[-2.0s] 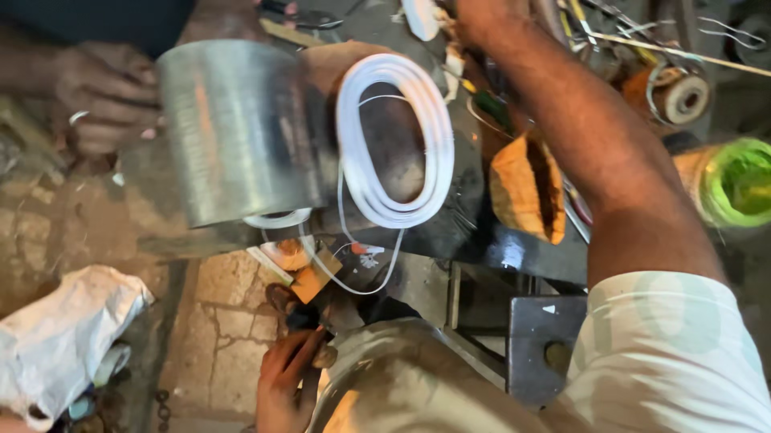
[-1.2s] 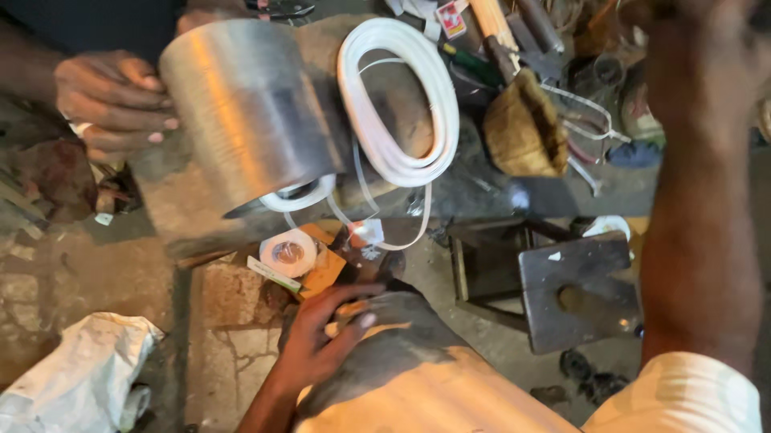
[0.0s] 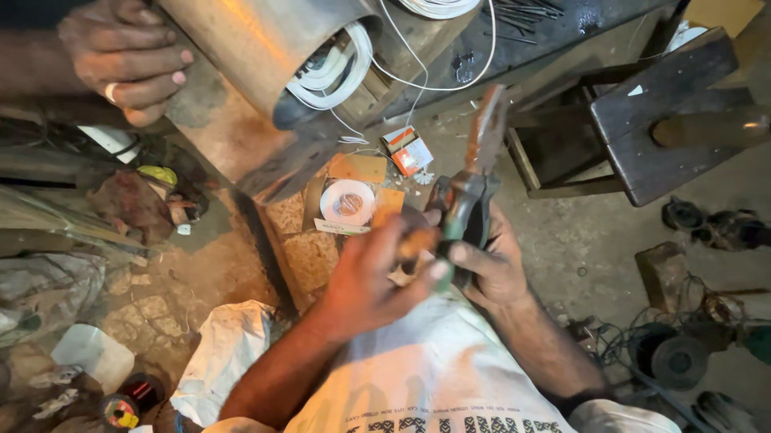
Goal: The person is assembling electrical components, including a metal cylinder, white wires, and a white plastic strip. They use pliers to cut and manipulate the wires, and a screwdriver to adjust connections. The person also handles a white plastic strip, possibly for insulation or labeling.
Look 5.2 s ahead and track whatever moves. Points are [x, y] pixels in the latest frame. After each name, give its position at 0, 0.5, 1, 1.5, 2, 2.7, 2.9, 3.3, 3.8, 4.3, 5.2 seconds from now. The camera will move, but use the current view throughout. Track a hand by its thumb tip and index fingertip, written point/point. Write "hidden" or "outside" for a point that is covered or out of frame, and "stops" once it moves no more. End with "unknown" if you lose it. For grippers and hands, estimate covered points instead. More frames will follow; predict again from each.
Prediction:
green-handled pliers: [470, 192] [508, 194] [449, 215] [430, 223] [399, 199] [386, 255] [359, 227] [359, 230] [351, 217] [383, 226] [415, 207]
small dark block: [416, 238] [357, 194] [296, 114] [281, 112] [285, 106] [284, 119] [283, 120] [284, 119] [280, 115] [283, 127] [262, 159]
left hand: [442, 272]/[425, 230] [354, 220]/[377, 178] [324, 167]/[341, 123] [316, 148]/[329, 116] [323, 140]/[325, 117] [328, 142]/[321, 125] [323, 142]/[318, 129] [325, 139]/[318, 126] [316, 144]/[316, 124] [322, 166]/[316, 157] [309, 196]/[295, 198]
right hand: [452, 248]/[447, 194] [487, 238]/[490, 181] [428, 258]/[419, 225] [414, 261]/[416, 213] [380, 225]/[420, 185] [367, 226]/[376, 209] [374, 207]/[371, 203] [375, 189]/[366, 200] [351, 229]/[375, 195] [394, 229]/[386, 197] [381, 237]/[423, 179]

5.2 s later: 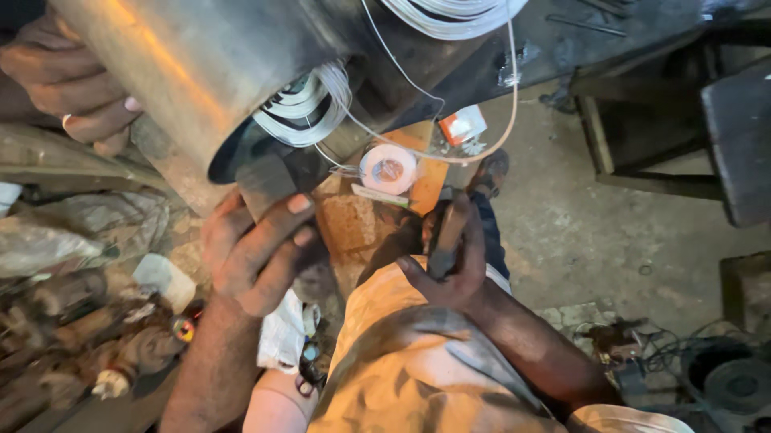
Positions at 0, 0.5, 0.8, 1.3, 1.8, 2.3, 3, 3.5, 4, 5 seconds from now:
green-handled pliers: [448, 238] [448, 259] [521, 260] outside outside outside stops
small dark block: [266, 186] [430, 304] [486, 305] hidden hidden hidden hidden hidden hidden hidden
left hand: [320, 229]/[303, 234] [386, 358]/[420, 353] [409, 325]/[426, 320] [422, 261]/[428, 244] [391, 267]/[378, 247] [315, 200]/[276, 167] [313, 154]/[309, 101] [319, 140]/[316, 110] [316, 135]/[319, 113] [253, 190]/[188, 170]
right hand: [408, 258]/[463, 201] [441, 315]/[433, 252] [492, 293]/[501, 252] outside outside [483, 193]/[505, 169] [383, 185]/[357, 155] [384, 92]/[379, 55] [363, 101]/[371, 46] [390, 124]/[362, 100]

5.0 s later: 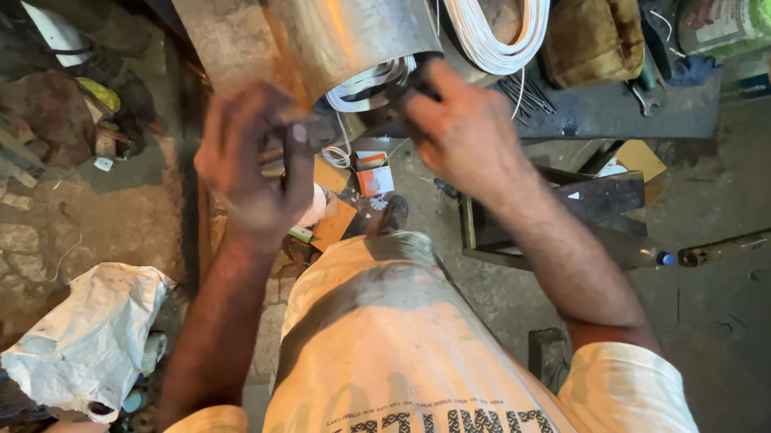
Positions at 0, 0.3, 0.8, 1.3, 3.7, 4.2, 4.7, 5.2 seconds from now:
large metal cylinder with wire windings: [359, 34] [360, 39] [371, 42] [372, 45] [376, 51] [379, 53] stops
left hand: [309, 125]/[290, 84] [341, 110]/[261, 22] [337, 109]/[271, 25] [349, 102]/[280, 25] [345, 111]/[284, 35] [347, 107]/[288, 35] [347, 106]/[298, 33] [350, 107]/[297, 40]
right hand: [405, 122]/[395, 99] [387, 124]/[379, 99] [399, 118]/[382, 101] [415, 91]/[463, 12] unknown

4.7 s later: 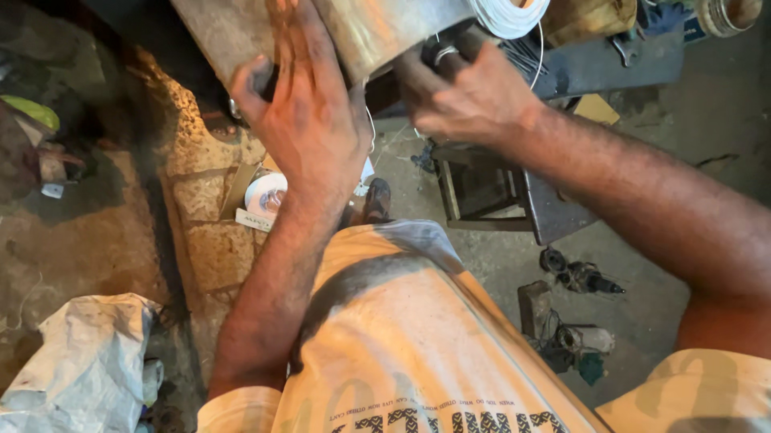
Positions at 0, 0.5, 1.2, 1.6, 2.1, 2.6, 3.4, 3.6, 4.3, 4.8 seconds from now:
large metal cylinder with wire windings: [388, 24] [384, 25] [388, 22] [389, 21] [378, 6] [389, 28] [374, 18] [375, 4] [374, 17] outside
left hand: [347, 82]/[294, 1] [348, 83]/[293, 10] [349, 72]/outside [338, 75]/[304, 2] [338, 83]/[305, 13] [348, 99]/[288, 15] [335, 105]/[288, 38] [336, 108]/[298, 40] [339, 111]/[299, 45] [300, 172]/[273, 128]
right hand: [426, 90]/[413, 73] [419, 83]/[432, 59] [416, 66]/[428, 47] [416, 55]/outside [435, 55]/[450, 13] [428, 75]/[466, 14] [364, 80]/[361, 71] [363, 77]/[352, 51] [357, 80]/[351, 53] [396, 181]/[394, 159]

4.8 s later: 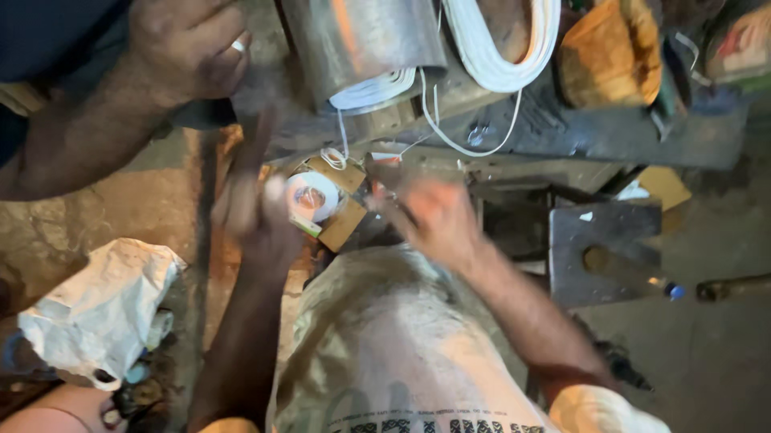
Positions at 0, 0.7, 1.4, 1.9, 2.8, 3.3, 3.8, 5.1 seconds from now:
left hand: [277, 172]/[264, 128] [341, 282]/[344, 268] [369, 315]/[372, 303] [410, 244]/[409, 238] [434, 153]/[410, 134] [456, 153]/[453, 118] [446, 156]/[425, 127] [371, 245]/[364, 241]
right hand: [387, 204]/[391, 182] [449, 247]/[450, 225] [480, 279]/[477, 252] [490, 217]/[482, 192] [498, 95]/[543, 17] [500, 93]/[553, 9] [514, 101]/[564, 31] [462, 219]/[455, 193]

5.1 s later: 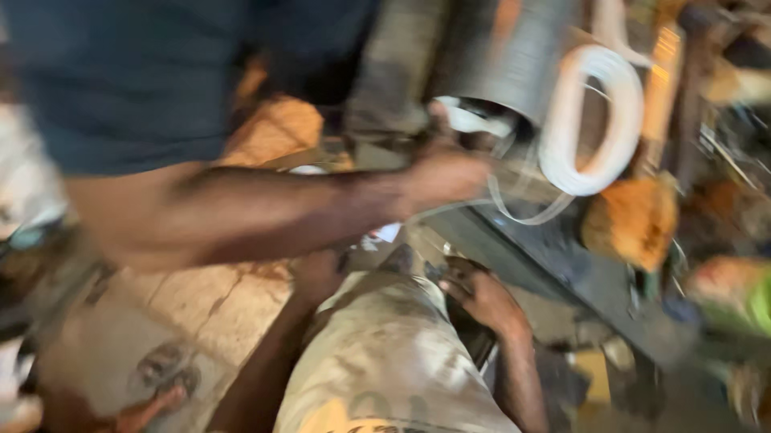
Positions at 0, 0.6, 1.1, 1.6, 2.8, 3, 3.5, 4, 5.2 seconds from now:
left hand: [352, 260]/[347, 254] [345, 303]/[336, 297] [326, 317]/[316, 310] [268, 361]/[260, 359] unknown
right hand: [443, 285]/[449, 262] [406, 271]/[393, 250] [377, 288]/[362, 267] [331, 321]/[317, 301] unknown

